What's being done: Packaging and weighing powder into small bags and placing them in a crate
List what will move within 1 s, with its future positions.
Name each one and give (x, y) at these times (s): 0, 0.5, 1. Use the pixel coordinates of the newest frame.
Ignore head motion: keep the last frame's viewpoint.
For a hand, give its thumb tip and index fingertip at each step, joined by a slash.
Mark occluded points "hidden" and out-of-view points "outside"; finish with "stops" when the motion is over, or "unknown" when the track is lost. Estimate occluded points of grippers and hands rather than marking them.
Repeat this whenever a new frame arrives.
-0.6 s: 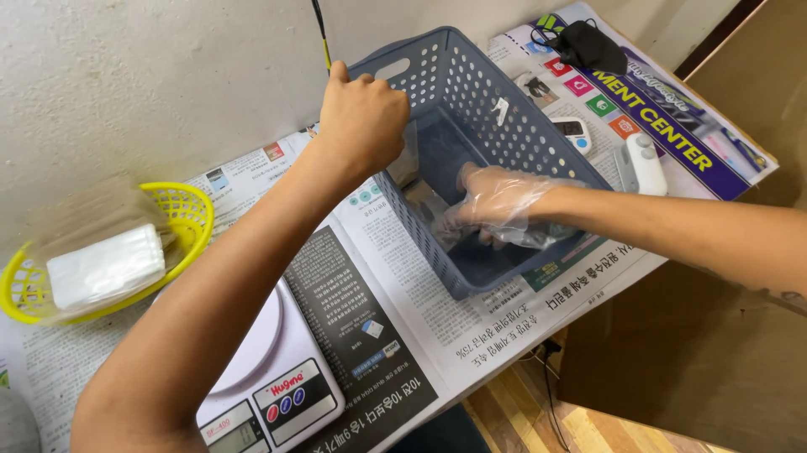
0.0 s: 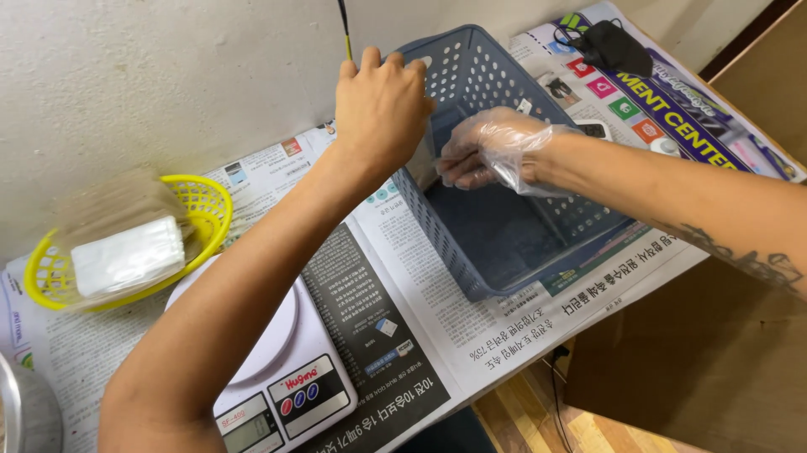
left hand: (430, 106)/(413, 88) (417, 160)/(412, 71) (429, 144)/(443, 95)
right hand: (442, 152)/(446, 149) (453, 191)/(446, 138) (454, 212)/(450, 155)

